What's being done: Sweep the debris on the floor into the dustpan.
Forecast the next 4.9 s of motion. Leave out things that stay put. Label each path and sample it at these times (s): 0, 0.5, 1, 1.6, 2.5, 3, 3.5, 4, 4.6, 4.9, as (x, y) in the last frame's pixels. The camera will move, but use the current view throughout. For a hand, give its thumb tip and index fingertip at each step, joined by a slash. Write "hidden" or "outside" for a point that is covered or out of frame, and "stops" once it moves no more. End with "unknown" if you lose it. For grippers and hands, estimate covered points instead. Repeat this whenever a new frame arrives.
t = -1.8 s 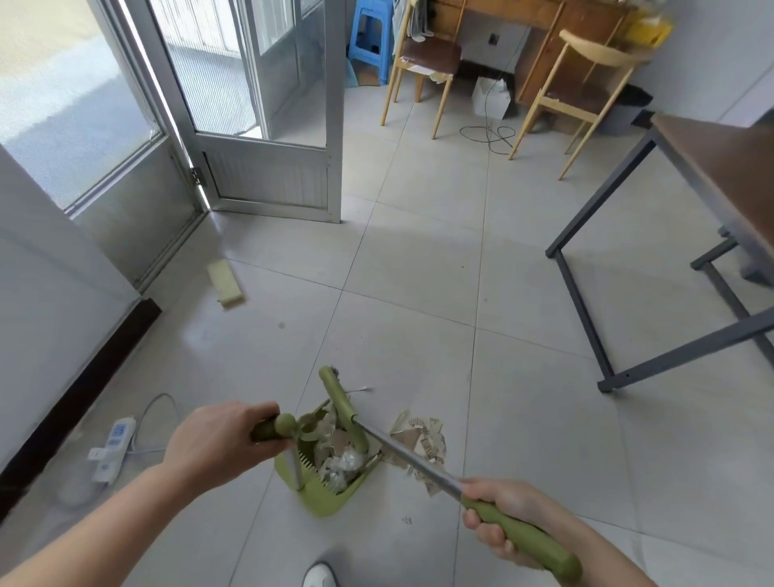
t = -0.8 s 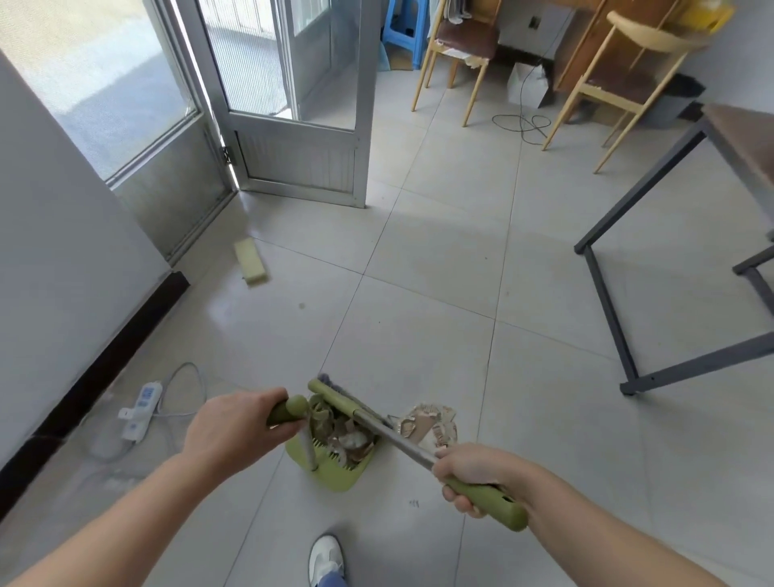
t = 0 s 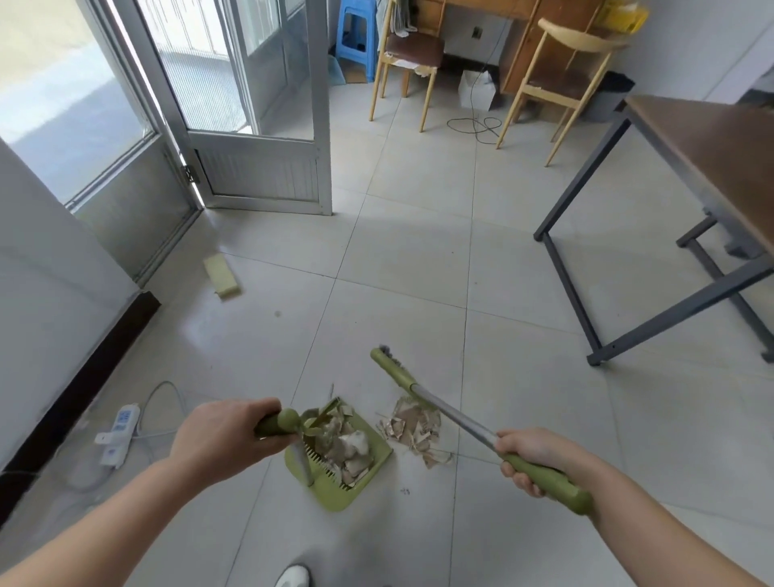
green broom with metal shaft: (450, 413) (442, 436) (395, 464) (405, 420) (330, 468) (338, 442) (331, 440) (318, 504) (378, 487) (356, 487)
green long-handled dustpan: (329, 460) (329, 461) (324, 461) (298, 474) (242, 510) (234, 507) (207, 522) (196, 539) (222, 565) (243, 569)
pile of paper and cardboard scraps: (375, 438) (374, 439) (338, 446) (313, 442) (257, 491) (240, 488) (228, 493) (197, 536) (226, 547) (245, 555)
left hand: (295, 432)/(266, 421) (308, 438)/(281, 427) (310, 446)/(277, 445) (266, 461)/(222, 464) (207, 492)/(161, 505) (198, 495)/(154, 504) (172, 512)/(132, 521) (162, 535)/(120, 547) (177, 565)/(139, 561) (201, 571)/(158, 569)
right hand: (501, 450)/(488, 448) (468, 481)/(465, 492) (439, 512)/(428, 515) (456, 452)/(445, 450) (381, 492)/(377, 492) (391, 466)/(381, 451) (364, 474)/(367, 477) (384, 525)/(370, 506) (440, 519)/(428, 495) (407, 525)/(399, 509)

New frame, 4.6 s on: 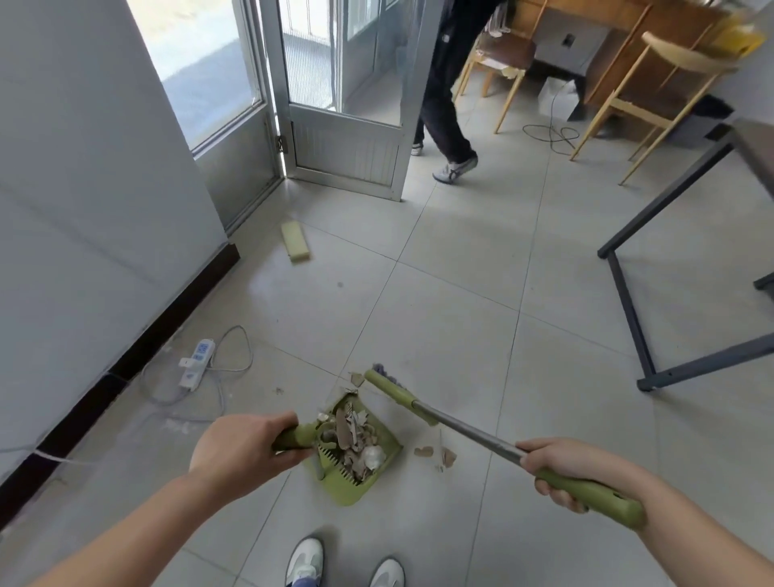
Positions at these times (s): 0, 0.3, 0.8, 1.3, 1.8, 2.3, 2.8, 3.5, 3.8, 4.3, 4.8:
green broom with metal shaft: (466, 430) (449, 424) (392, 406) (428, 382) (385, 406) (428, 381) (424, 383) (422, 435) (462, 440) (519, 499) (457, 512)
green long-handled dustpan: (345, 455) (361, 463) (355, 457) (354, 451) (347, 464) (342, 468) (336, 444) (343, 444) (359, 448) (384, 486) (387, 488)
pile of paper and cardboard scraps: (357, 438) (372, 446) (367, 440) (364, 437) (363, 449) (357, 453) (349, 432) (352, 432) (372, 438) (394, 472) (397, 474)
left hand: (314, 445)/(281, 437) (331, 455)/(295, 447) (329, 454)/(301, 450) (328, 466)/(312, 445) (315, 500)/(293, 471) (309, 495)/(284, 469) (305, 461)/(273, 451) (312, 442)/(276, 430) (328, 447)/(302, 422) (357, 464)/(333, 439) (359, 485)/(335, 457)
right hand: (526, 463)/(510, 445) (497, 461)/(484, 451) (450, 446)/(431, 431) (481, 436)/(466, 417) (458, 440)/(435, 431) (511, 421)/(476, 401) (456, 414)/(451, 412) (483, 466)/(469, 449) (518, 484)/(505, 464) (549, 546)/(546, 556) (485, 573)/(477, 573)

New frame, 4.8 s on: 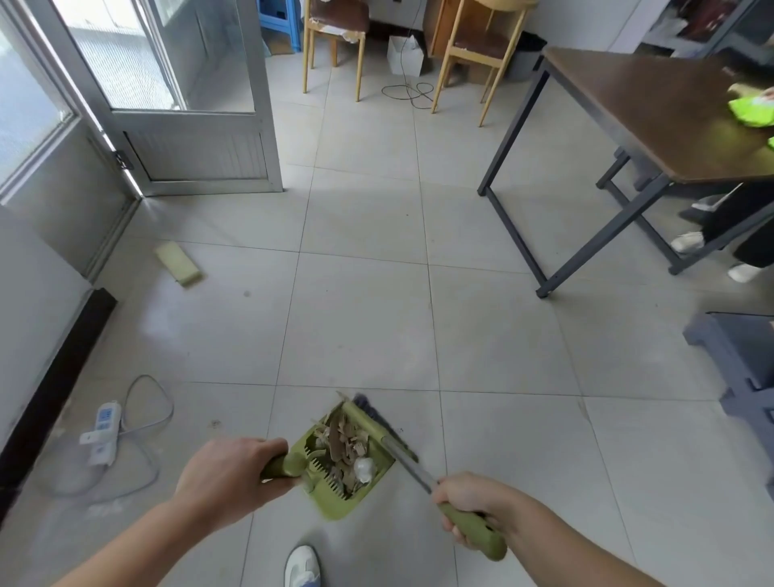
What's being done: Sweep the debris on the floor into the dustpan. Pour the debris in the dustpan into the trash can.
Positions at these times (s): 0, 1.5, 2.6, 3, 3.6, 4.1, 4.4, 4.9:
green broom with metal shaft: (406, 461) (404, 460) (383, 388) (378, 348) (381, 280) (434, 210) (451, 165) (455, 106)
green long-handled dustpan: (331, 470) (316, 483) (306, 426) (302, 386) (308, 331) (356, 258) (380, 220) (395, 155)
pile of paper and cardboard scraps: (343, 453) (328, 468) (316, 408) (311, 374) (326, 324) (371, 251) (395, 212) (408, 151)
left hand: (301, 480)/(271, 464) (295, 486)/(256, 486) (280, 431)/(240, 444) (282, 377)/(243, 386) (304, 284)/(274, 290) (350, 211)/(323, 215) (372, 172)/(348, 178) (392, 108)/(371, 113)
right hand: (443, 500)/(437, 503) (460, 477)/(450, 478) (430, 393)/(433, 408) (423, 342)/(425, 361) (424, 262)/(422, 281) (472, 185)/(461, 205) (485, 148)/(483, 165) (486, 91)/(485, 105)

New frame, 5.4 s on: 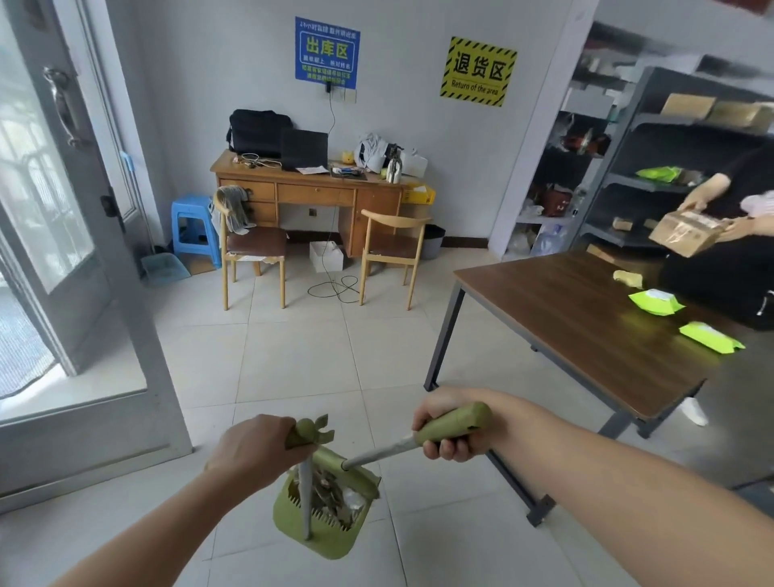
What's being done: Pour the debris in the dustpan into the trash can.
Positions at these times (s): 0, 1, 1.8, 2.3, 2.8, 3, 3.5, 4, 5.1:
green broom with metal shaft: (385, 453) (405, 320) (382, 252) (394, 233) (418, 219) (425, 215) (436, 205) (445, 196) (481, 190)
green long-handled dustpan: (317, 506) (365, 353) (350, 274) (367, 252) (393, 236) (402, 231) (414, 218) (425, 210) (462, 201)
pile of paper and cardboard scraps: (333, 496) (374, 349) (356, 272) (372, 251) (398, 235) (406, 230) (418, 218) (429, 210) (466, 201)
left hand: (314, 439)/(286, 448) (359, 316)/(343, 321) (352, 251)/(339, 254) (368, 232)/(356, 233) (394, 218)/(384, 219) (404, 214)/(395, 214) (420, 206)/(411, 205) (434, 197)/(426, 199) (468, 190)/(462, 191)
right hand: (419, 432)/(424, 448) (427, 309)/(432, 316) (400, 247)/(404, 250) (408, 229)/(410, 233) (431, 215)/(433, 218) (438, 211)/(440, 214) (449, 203)/(450, 204) (458, 195)/(458, 194) (491, 190)/(492, 188)

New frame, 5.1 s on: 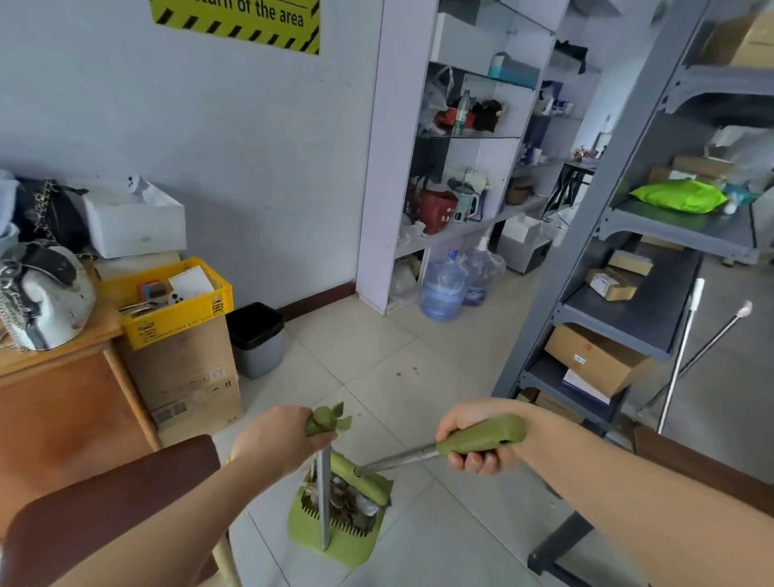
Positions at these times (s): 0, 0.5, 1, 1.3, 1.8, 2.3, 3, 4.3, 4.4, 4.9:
green broom with metal shaft: (402, 459) (380, 341) (379, 284) (390, 256) (380, 227) (355, 204) (341, 196) (343, 190) (345, 190) (349, 193)
green long-handled dustpan: (333, 511) (332, 384) (342, 321) (358, 290) (354, 260) (329, 228) (324, 208) (318, 207) (320, 205) (330, 199)
pile of paper and cardboard scraps: (346, 503) (342, 380) (348, 318) (362, 286) (359, 257) (333, 225) (329, 208) (316, 201) (319, 200) (330, 196)
left hand: (336, 427)/(312, 438) (331, 333)/(312, 343) (335, 282)/(320, 289) (341, 258)/(329, 263) (335, 227)/(324, 233) (309, 192)/(299, 200) (323, 191)/(311, 193) (344, 214)/(341, 216) (344, 214)/(343, 214) (352, 212)/(352, 207)
right hand: (441, 444)/(453, 458) (410, 332)/(417, 336) (400, 278)/(408, 279) (406, 251)/(415, 250) (395, 218)/(401, 219) (374, 187)/(369, 198) (353, 186)/(349, 194) stops

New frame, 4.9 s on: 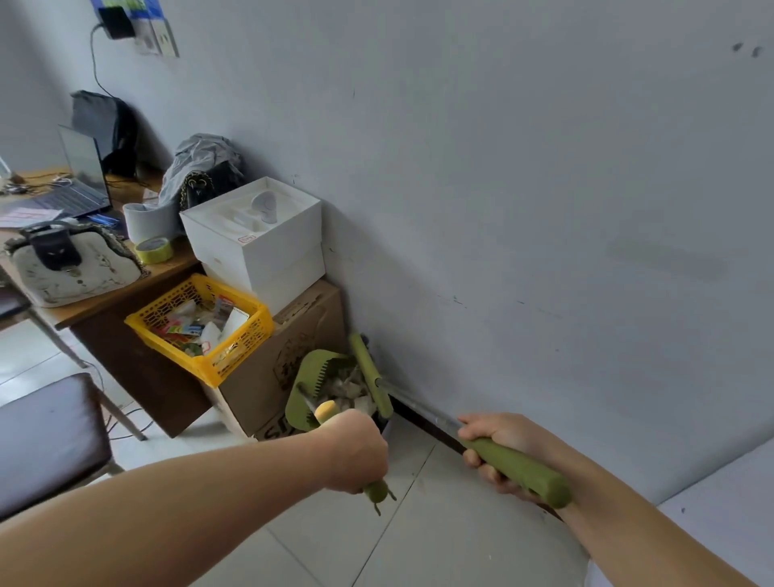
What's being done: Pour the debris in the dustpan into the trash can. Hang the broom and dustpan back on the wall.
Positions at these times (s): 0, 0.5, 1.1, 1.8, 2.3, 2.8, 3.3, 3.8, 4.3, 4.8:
green broom with metal shaft: (435, 422) (455, 426) (463, 426) (476, 426) (480, 428) (478, 378) (551, 342) (594, 324) (626, 263) (618, 231)
green long-handled dustpan: (319, 395) (348, 397) (363, 386) (377, 373) (380, 359) (370, 380) (414, 444) (496, 405) (543, 344) (550, 311)
pile of paper and cardboard scraps: (347, 389) (374, 401) (377, 401) hidden hidden hidden hidden hidden hidden hidden
left hand: (363, 471)/(349, 464) (388, 478)/(383, 478) (410, 465)/(405, 467) (414, 441)/(406, 439) (416, 420)/(398, 415) (411, 352)/(380, 333) (445, 354)/(403, 338) (524, 376)/(484, 355) (571, 313)/(531, 302) (580, 285)/(541, 274)
right hand: (462, 430)/(456, 411) (484, 449)/(476, 429) (492, 450)/(480, 433) (500, 449)/(491, 430) (500, 441)/(488, 432) (495, 345)/(475, 362) (640, 78)/(525, 266) (547, 251)/(558, 273) (602, 142)/(638, 185) (623, 113)/(643, 155)

